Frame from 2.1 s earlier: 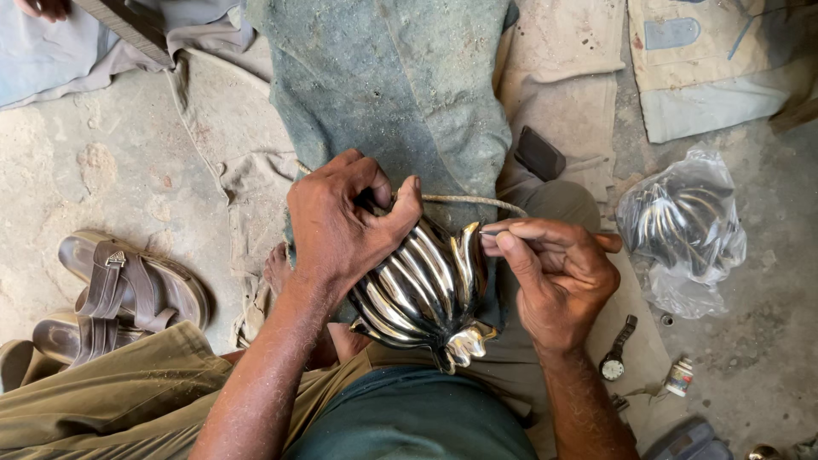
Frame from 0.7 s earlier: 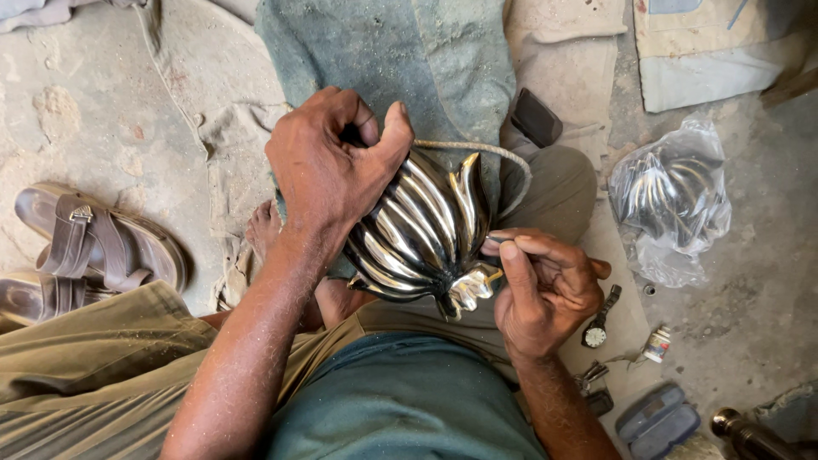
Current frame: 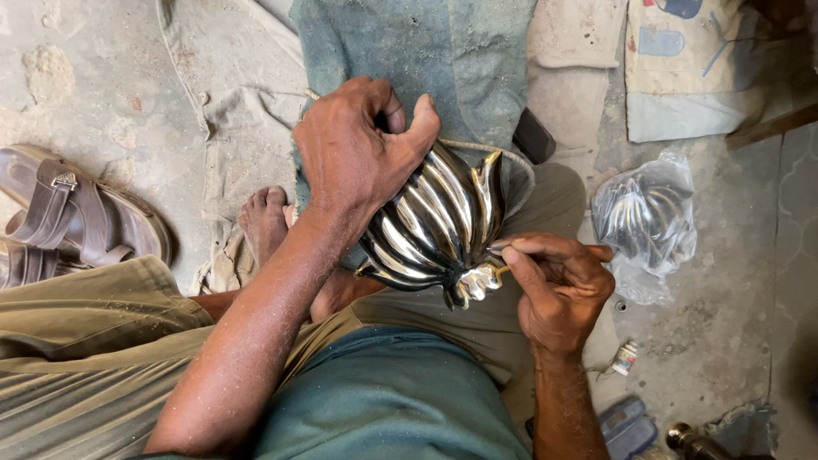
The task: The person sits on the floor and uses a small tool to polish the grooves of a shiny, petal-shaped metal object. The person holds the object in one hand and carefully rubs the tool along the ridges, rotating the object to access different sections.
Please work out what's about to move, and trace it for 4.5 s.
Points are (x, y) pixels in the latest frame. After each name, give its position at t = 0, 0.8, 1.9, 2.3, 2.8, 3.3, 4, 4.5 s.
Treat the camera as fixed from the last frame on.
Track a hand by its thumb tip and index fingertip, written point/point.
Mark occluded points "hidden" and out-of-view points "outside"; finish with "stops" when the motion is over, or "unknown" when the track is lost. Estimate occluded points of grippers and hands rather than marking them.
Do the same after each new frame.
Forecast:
shiny petal-shaped metal ornament: (432, 224) (434, 217) (436, 213) (461, 229) (433, 225) (404, 234) (421, 259) (436, 205)
small wooden-handled metal tool: (550, 250) (573, 262) (577, 137) (583, 115) (540, 112) (606, 167) (521, 278) (535, 159)
left hand: (425, 105)/(388, 134) (426, 102)/(388, 136) (452, 290)/(436, 279) (484, 193)/(475, 105) (366, 289)/(410, 216) (357, 246)/(351, 217) (377, 190)/(362, 195) (349, 163)/(375, 143)
right hand: (511, 255)/(524, 242) (543, 254)/(553, 249) (583, 144)/(577, 125) (595, 125)/(590, 106) (559, 122)/(552, 102) (593, 178)/(603, 165) (469, 262)/(488, 266) (497, 153)/(516, 141)

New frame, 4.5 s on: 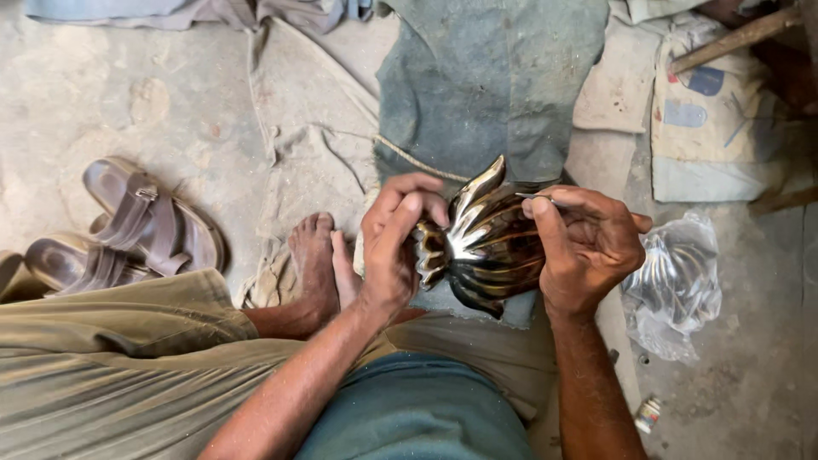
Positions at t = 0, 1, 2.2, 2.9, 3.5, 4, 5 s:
shiny petal-shaped metal ornament: (488, 240) (491, 235) (505, 223) (509, 221) (512, 222) (512, 222) (493, 244)
small wooden-handled metal tool: (582, 208) (522, 215) (522, 244) (520, 250) (523, 260) (521, 265) (528, 215)
left hand: (416, 197)/(438, 182) (450, 197)/(449, 178) stops
right hand: (546, 200)/(565, 191) (473, 223)/(472, 210) (475, 241)/(473, 229) (483, 248)/(478, 240) (487, 254)/(482, 247) (485, 259)/(484, 255) (486, 224)/(483, 211)

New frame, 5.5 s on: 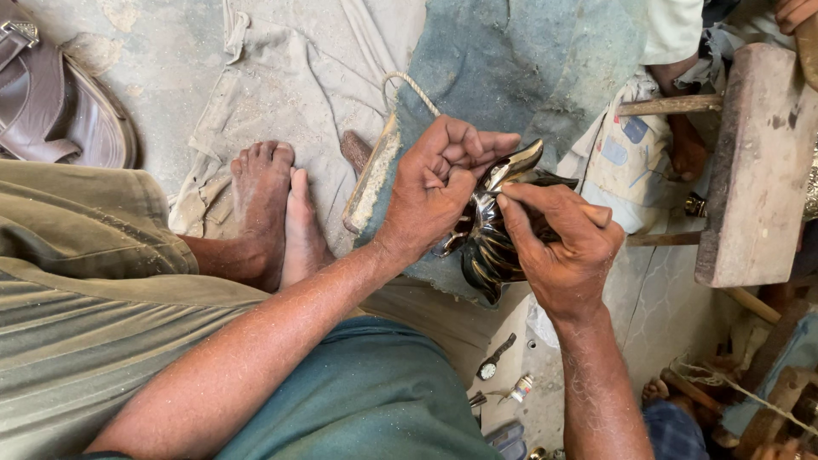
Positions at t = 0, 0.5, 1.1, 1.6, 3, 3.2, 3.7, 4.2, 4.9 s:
shiny petal-shaped metal ornament: (498, 227) (503, 215) (508, 205) (519, 212) (523, 213) (525, 215) (528, 216) (529, 214) (505, 234)
small wooden-handled metal tool: (552, 202) (562, 225) (553, 229) (551, 254) (541, 271) (538, 274) (530, 281) (519, 286) (583, 268)
left hand: (464, 164)/(478, 151) (468, 157)/(477, 149) (465, 158)/(476, 152) (462, 161)/(476, 151) (461, 160)/(473, 153) (459, 163)/(472, 154) (461, 164)/(472, 155) (460, 166)/(472, 156) (467, 209)/(447, 168)
right hand: (503, 201)/(508, 186) (513, 217)/(519, 207) (506, 220)/(512, 209) (503, 235)/(513, 230) (496, 253)/(505, 248) (494, 258)/(501, 256) (489, 264)/(493, 258) (481, 265)/(487, 261) (554, 252)/(582, 254)

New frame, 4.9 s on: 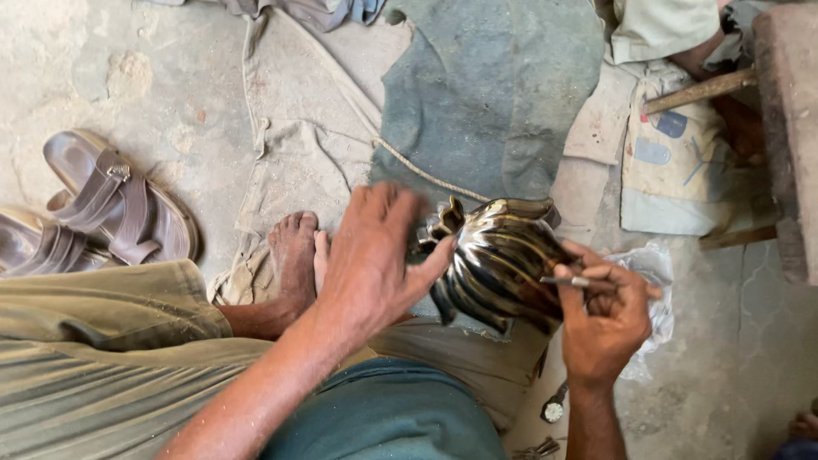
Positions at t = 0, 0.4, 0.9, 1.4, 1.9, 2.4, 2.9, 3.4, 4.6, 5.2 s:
shiny petal-shaped metal ornament: (496, 262) (479, 284) (483, 290) (484, 291) (483, 291) (477, 293) (478, 291) (476, 292) stops
small wooden-handled metal tool: (596, 285) (607, 330) (585, 294) (556, 287) (559, 283) (561, 304) (556, 331) (550, 343) (580, 286) (584, 293)
left hand: (444, 245)/(419, 211) (504, 199)/(494, 189) (540, 211)/(504, 222) (533, 213)/(503, 222) (530, 211)/(502, 220) (532, 209)/(502, 218) (531, 196)/(495, 211) (532, 195)/(494, 211) (545, 213)/(520, 221) (550, 210)/(521, 223)
right hand: (561, 272)/(590, 270) (559, 331)/(597, 313) (546, 291)/(558, 278) (523, 287)/(527, 276) (521, 280)/(528, 270) (525, 300)/(532, 292) (519, 321)/(530, 317) (510, 343)/(519, 336) (530, 281)/(546, 272) (534, 287)/(549, 278)

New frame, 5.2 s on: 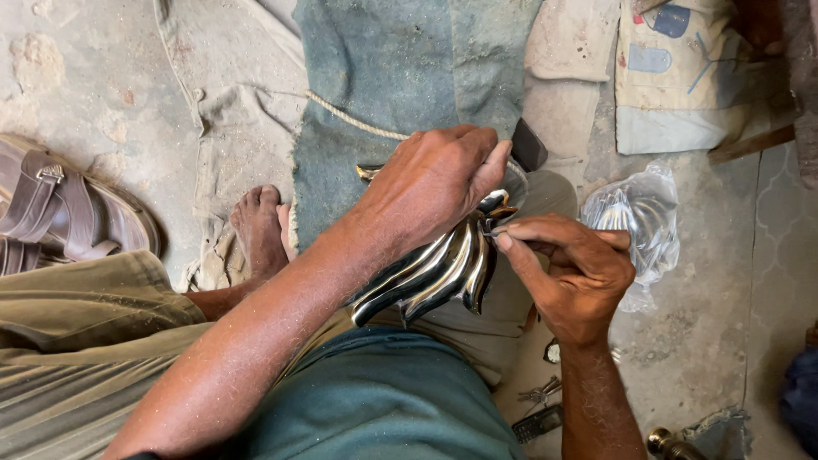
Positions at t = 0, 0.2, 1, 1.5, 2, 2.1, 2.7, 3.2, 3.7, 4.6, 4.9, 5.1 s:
small wooden-handled metal tool: (557, 238) (560, 243) (563, 277) (561, 293) (557, 306) (555, 307) (551, 315) (550, 314) (549, 311) (572, 295) (560, 265) (545, 247)
left hand: (507, 147)/(480, 168) (510, 147)/(480, 168) (517, 152)/(491, 170) (520, 150)/(492, 163) (524, 148)/(496, 159) (525, 147)/(496, 160) (525, 146)/(495, 160) (526, 149)/(494, 162) (525, 148)/(493, 161) (518, 146)/(491, 159) (505, 156)/(475, 173) (505, 160)/(472, 174)
right hand: (503, 238)/(517, 227) (505, 241)/(518, 234) (509, 263)/(519, 257) (507, 271)/(518, 269) (503, 283)/(513, 281) (501, 285)/(511, 284) (497, 298)/(503, 293) (497, 303)/(505, 296) (494, 300)/(501, 294) (517, 305)/(526, 304) (518, 264)/(538, 250) (505, 245)/(516, 232)

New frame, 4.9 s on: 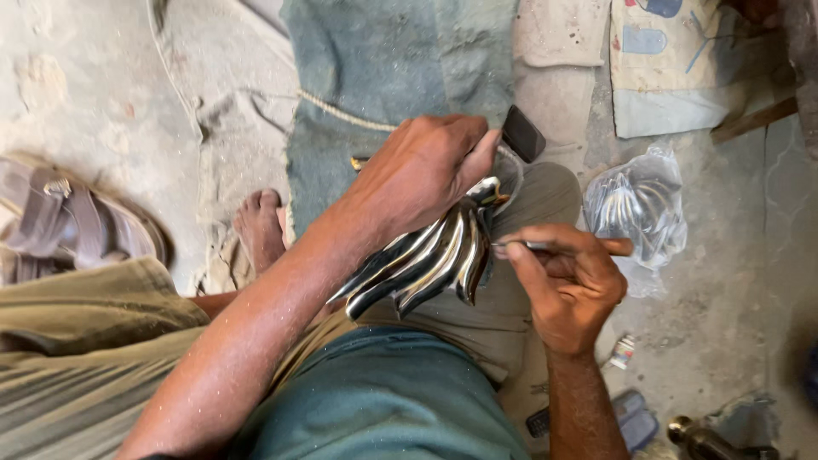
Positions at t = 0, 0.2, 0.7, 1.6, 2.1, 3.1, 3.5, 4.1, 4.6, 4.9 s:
small wooden-handled metal tool: (560, 247) (544, 230) (529, 224) (527, 226) (531, 251) (526, 300) (521, 309) (541, 243) (537, 241) (535, 238)
left hand: (496, 139)/(468, 159) (496, 143)/(466, 160) (484, 151)/(450, 163) (479, 148)/(447, 163) (486, 145)/(453, 164) (495, 143)/(459, 161) (495, 144)/(459, 161) (497, 150)/(462, 169) stops
right hand: (517, 249)/(536, 233) (503, 231)/(514, 216) (487, 232)/(494, 220) (483, 229)/(491, 216) (488, 249)/(495, 239) (484, 286)/(496, 281) (478, 304)/(491, 297) (501, 245)/(525, 219) (491, 238)/(505, 224) (492, 235)/(503, 223)

